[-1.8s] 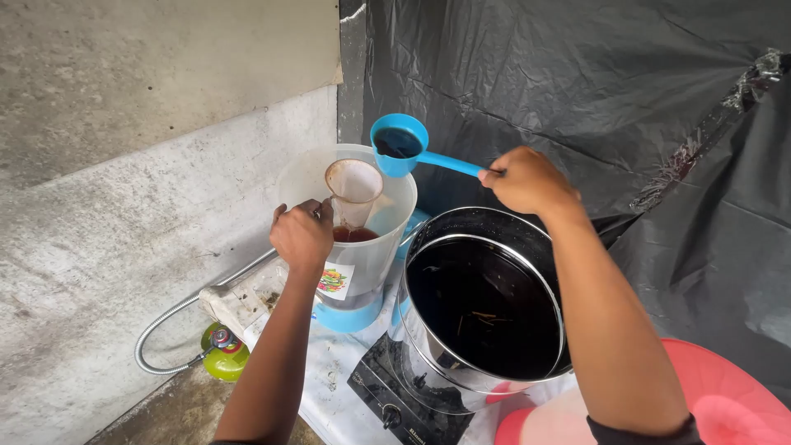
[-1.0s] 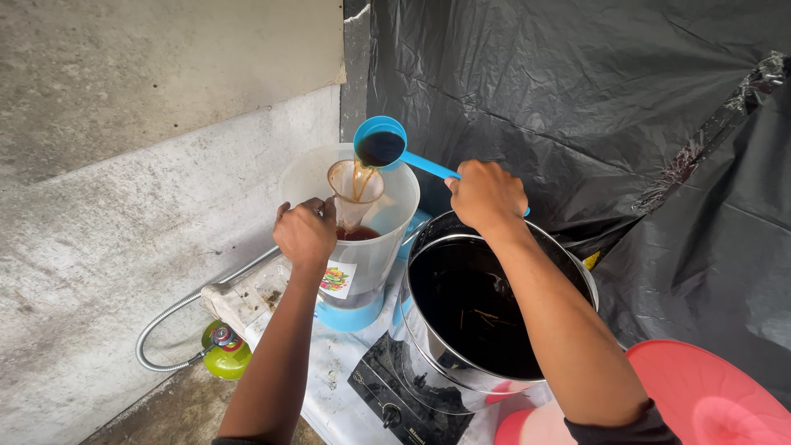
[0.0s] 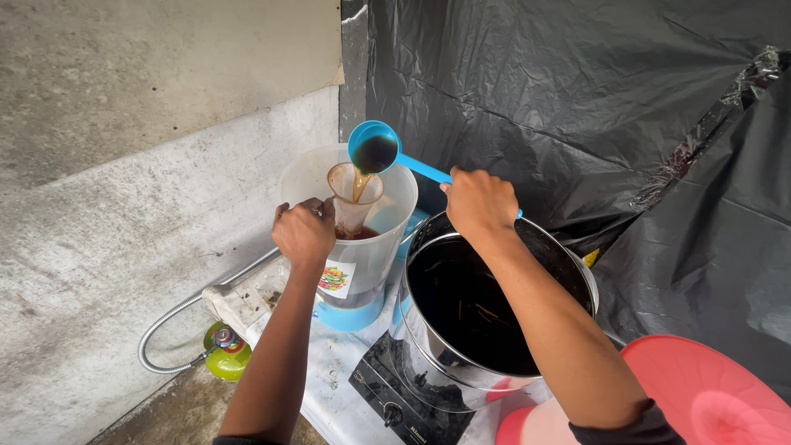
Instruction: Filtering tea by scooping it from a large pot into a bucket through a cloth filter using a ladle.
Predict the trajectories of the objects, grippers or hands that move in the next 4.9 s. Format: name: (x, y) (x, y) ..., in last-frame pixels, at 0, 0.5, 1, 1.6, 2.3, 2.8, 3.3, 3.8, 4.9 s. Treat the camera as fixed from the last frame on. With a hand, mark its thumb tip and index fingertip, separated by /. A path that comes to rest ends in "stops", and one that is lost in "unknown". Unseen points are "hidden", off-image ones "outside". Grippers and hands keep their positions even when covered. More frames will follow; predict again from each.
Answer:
blue plastic ladle: (376, 147) (376, 147) (373, 141) (370, 140) (380, 131) (490, 233) (497, 271) (500, 261) (482, 268)
right hand: (448, 188)/(458, 179) (446, 189)/(453, 175) (445, 188)/(453, 172) (453, 186)/(448, 170) (474, 189)/(478, 173) (622, 251)/(621, 269) (578, 274)/(583, 283) (570, 275)/(575, 281) (554, 288)/(554, 285)

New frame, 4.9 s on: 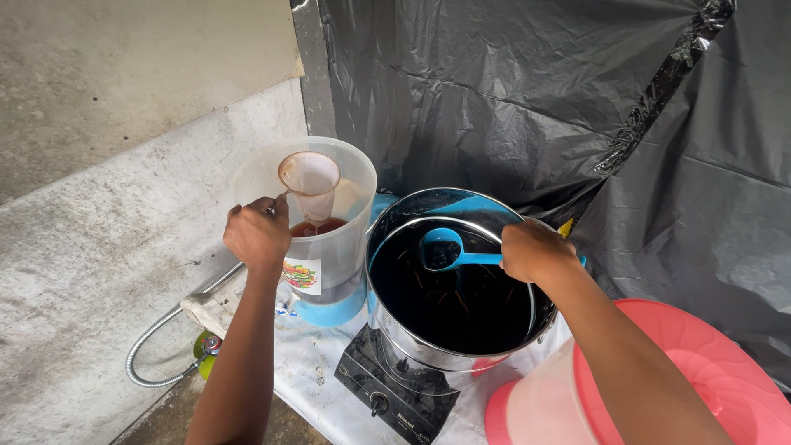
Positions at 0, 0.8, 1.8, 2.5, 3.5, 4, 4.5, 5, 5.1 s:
blue plastic ladle: (444, 250) (441, 243) (434, 219) (373, 156) (329, 129) (319, 136) (319, 138) stops
right hand: (515, 262)/(516, 259) (537, 246)/(539, 248) (535, 235)/(551, 247) (466, 161)/(480, 162) (400, 156)/(410, 154) (391, 168)/(402, 158) (392, 174)/(403, 158) (395, 178)/(403, 159) (396, 179)/(404, 160)

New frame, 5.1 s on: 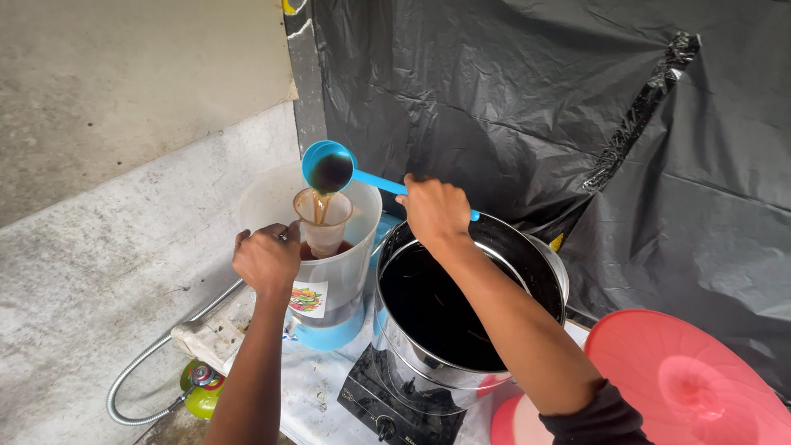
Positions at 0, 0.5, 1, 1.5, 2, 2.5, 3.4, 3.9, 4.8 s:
blue plastic ladle: (330, 167) (330, 166) (326, 166) (324, 162) (340, 157) (423, 193) (429, 271) (434, 271) (435, 276)
right hand: (404, 202)/(411, 182) (403, 203)/(410, 183) (403, 201)/(410, 192) (406, 199)/(413, 190) (431, 197)/(439, 183) (520, 221)/(536, 220) (516, 281)/(510, 273) (517, 287)/(514, 277) (508, 283)/(512, 277)

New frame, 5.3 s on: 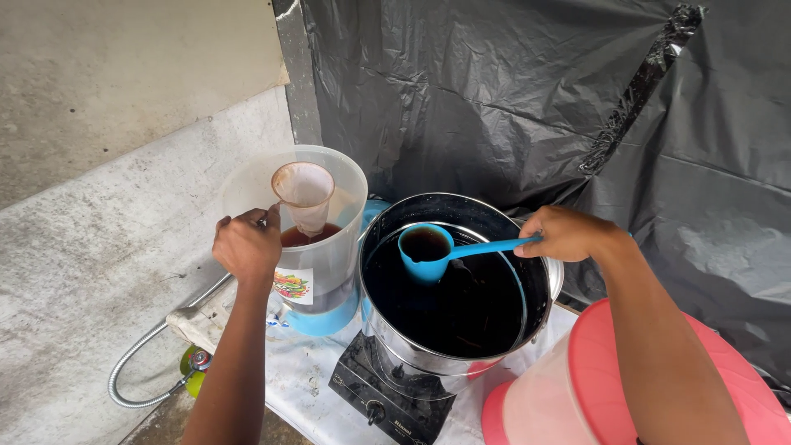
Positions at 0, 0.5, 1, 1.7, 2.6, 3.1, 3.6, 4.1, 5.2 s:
blue plastic ladle: (428, 252) (439, 214) (433, 232) (376, 166) (322, 142) (315, 148) (313, 150) (313, 152) (299, 137)
right hand: (517, 252)/(521, 247) (545, 228)/(556, 243) (536, 237)/(533, 232) (473, 167)/(480, 165) (402, 161)/(408, 163) (395, 173)/(402, 162) stops

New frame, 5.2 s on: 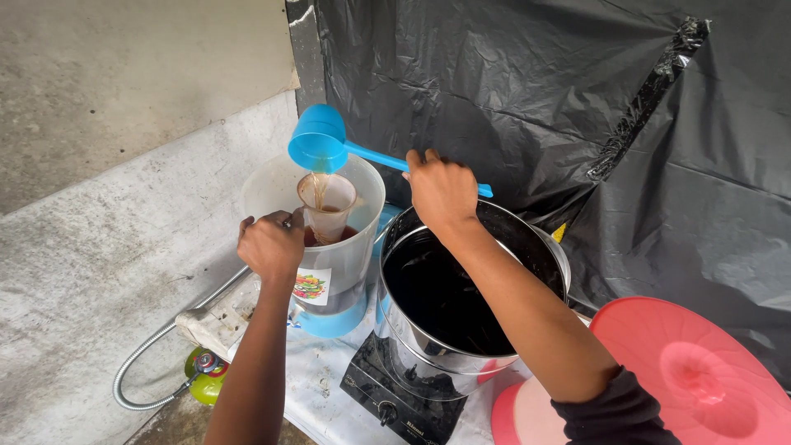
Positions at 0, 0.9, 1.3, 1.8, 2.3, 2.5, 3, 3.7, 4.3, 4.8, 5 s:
blue plastic ladle: (320, 140) (411, 168) (444, 255) (429, 283) (429, 279) (433, 274) (432, 259) (453, 257) (457, 234) (447, 240) (450, 244)
right hand: (412, 179)/(417, 162) (521, 197)/(533, 206) (555, 240)/(552, 253) (510, 265)/(508, 261) (513, 270)/(508, 266) (515, 267)/(510, 265) (506, 260)/(502, 261) (530, 257)/(546, 251) (553, 234)/(561, 237) (547, 236)/(564, 248) (547, 237)/(552, 237)

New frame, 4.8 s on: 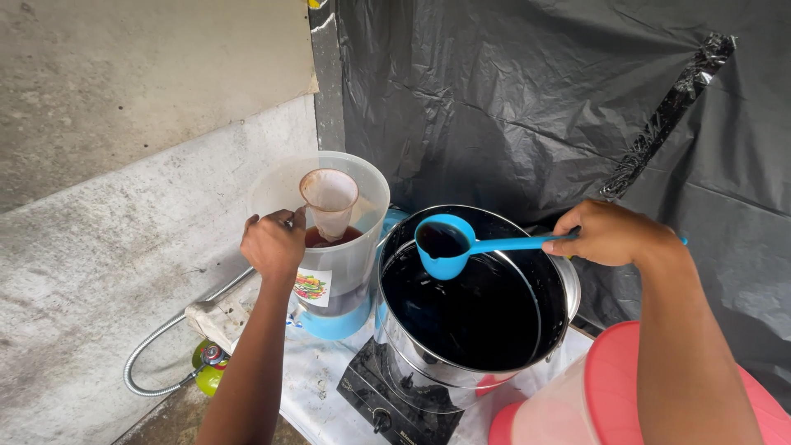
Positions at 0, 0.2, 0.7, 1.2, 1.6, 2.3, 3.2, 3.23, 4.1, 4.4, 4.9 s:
blue plastic ladle: (446, 246) (450, 250) (434, 204) (375, 157) (346, 143) (338, 149) (340, 151) (340, 151) (341, 134) (391, 176) (432, 261)
right hand: (547, 247)/(565, 260) (548, 248)/(555, 249) (537, 218)/(546, 225) (458, 170)/(473, 171) (420, 162)/(431, 168) (413, 177)/(422, 165) (418, 185)/(426, 167) (418, 185)/(426, 168) (441, 178)/(452, 168) (498, 199)/(512, 195) (543, 252)/(536, 248)

